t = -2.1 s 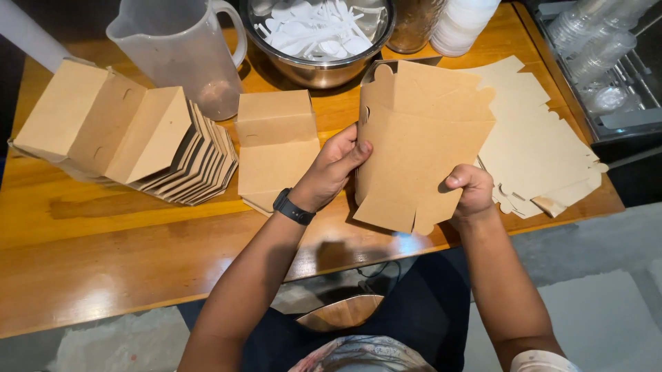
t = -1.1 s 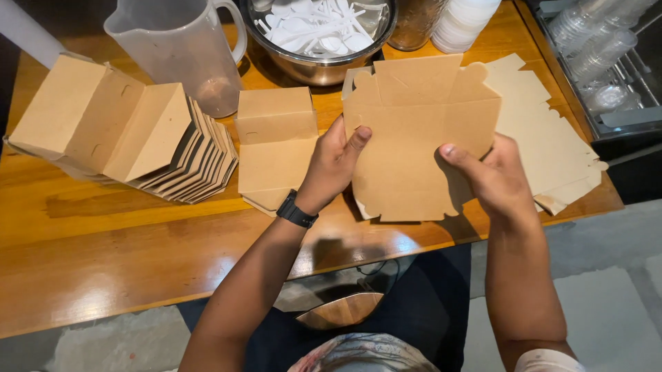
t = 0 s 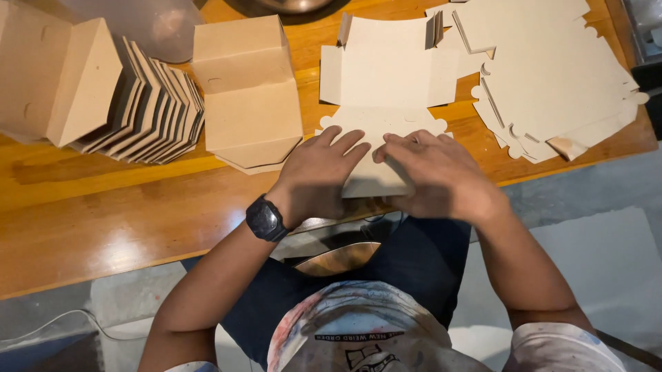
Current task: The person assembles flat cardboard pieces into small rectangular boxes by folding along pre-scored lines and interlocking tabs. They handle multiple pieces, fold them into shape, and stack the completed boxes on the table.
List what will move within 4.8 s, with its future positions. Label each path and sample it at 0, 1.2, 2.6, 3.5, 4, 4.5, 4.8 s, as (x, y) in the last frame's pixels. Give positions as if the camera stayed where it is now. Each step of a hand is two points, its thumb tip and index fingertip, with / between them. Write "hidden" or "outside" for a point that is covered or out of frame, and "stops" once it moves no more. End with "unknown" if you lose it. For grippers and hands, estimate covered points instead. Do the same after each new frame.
brown die-cut cardboard box blank: (385, 103) (386, 79) (408, 82) outside outside (309, 21) (318, 30)
left hand: (357, 206)/(365, 150) (353, 123)/(362, 84) (399, 54)/(414, 42) outside outside outside outside
right hand: (393, 200)/(381, 159) (384, 132)/(377, 114) (452, 88)/(453, 59) outside outside outside outside

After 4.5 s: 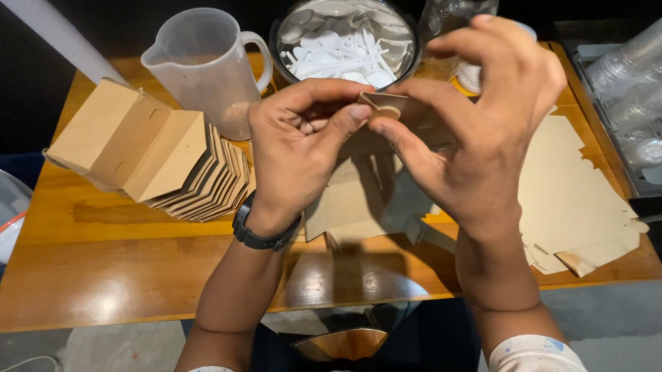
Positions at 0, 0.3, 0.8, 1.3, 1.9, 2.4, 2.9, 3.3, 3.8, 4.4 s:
brown die-cut cardboard box blank: (372, 165) (376, 168) (401, 213) (402, 210) (394, 169) (396, 165) (393, 145) (476, 36) (429, 44) (397, 46)
left hand: (369, 104)/(366, 91) (361, 104)/(372, 94) (342, 102)/(349, 89) (351, 101)/(351, 91) (345, 87)/(340, 91) (332, 122)/(340, 111) (344, 142)/(327, 158) (407, 143)/(408, 46) (382, 111)/(378, 46) (319, 80)/(342, 58)
right hand: (371, 108)/(404, 82) (381, 111)/(407, 96) (540, 141)/(508, 67) (488, 122)/(489, 110) (461, 111)/(484, 10) (445, 101)/(441, 66) (421, 86)/(437, 51) (371, 150)/(428, 74) (406, 100)/(395, 84) (354, 110)/(360, 100)

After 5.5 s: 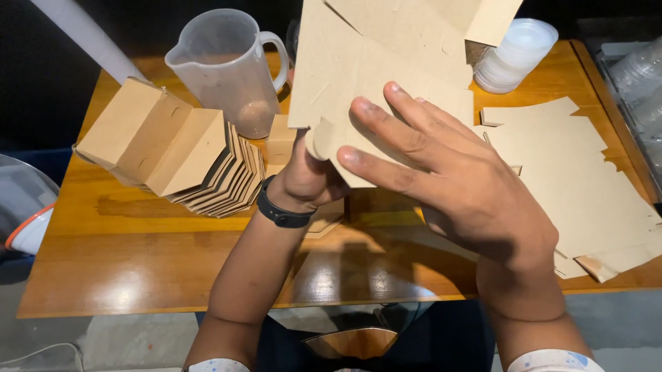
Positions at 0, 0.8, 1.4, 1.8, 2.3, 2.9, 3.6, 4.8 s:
brown die-cut cardboard box blank: (393, 62) (389, 48) (360, 61) (349, 61) (389, 63) (403, 70) (393, 78) (412, 74)
left hand: (317, 98)/(392, 82) (363, 89)/(365, 72) (395, 116)/(402, 98) (392, 115)/(399, 73) (370, 98)/(379, 87) (393, 124)/(373, 134) (362, 118)/(374, 98) (368, 127)/(398, 99)
right hand: (410, 157)/(351, 154) (479, 57)/(572, 3) (451, 84)/(444, 61) (429, 74)/(411, 60) (505, 72)/(538, 6) (514, 38)/(519, 46) (501, 47)/(504, 49) (497, 54)/(559, 24)

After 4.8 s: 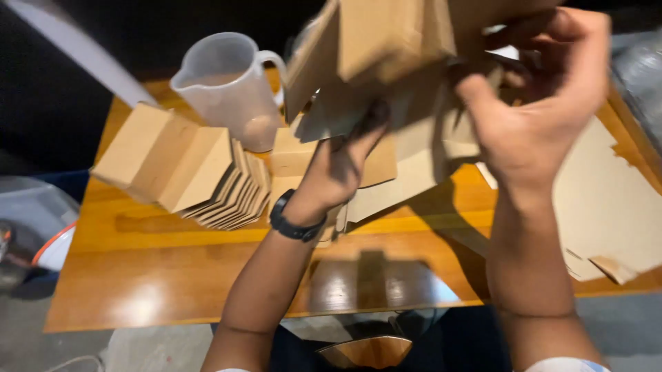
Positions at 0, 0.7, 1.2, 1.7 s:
brown die-cut cardboard box blank: (393, 88) (397, 98) (381, 105) (394, 105)
left hand: (357, 139)/(384, 110) (294, 113)/(295, 67) (311, 112)/(290, 93) (327, 105)/(322, 124)
right hand: (467, 67)/(524, 35) (445, 69)/(464, 71) (430, 75)/(487, 96) (442, 82)/(459, 68)

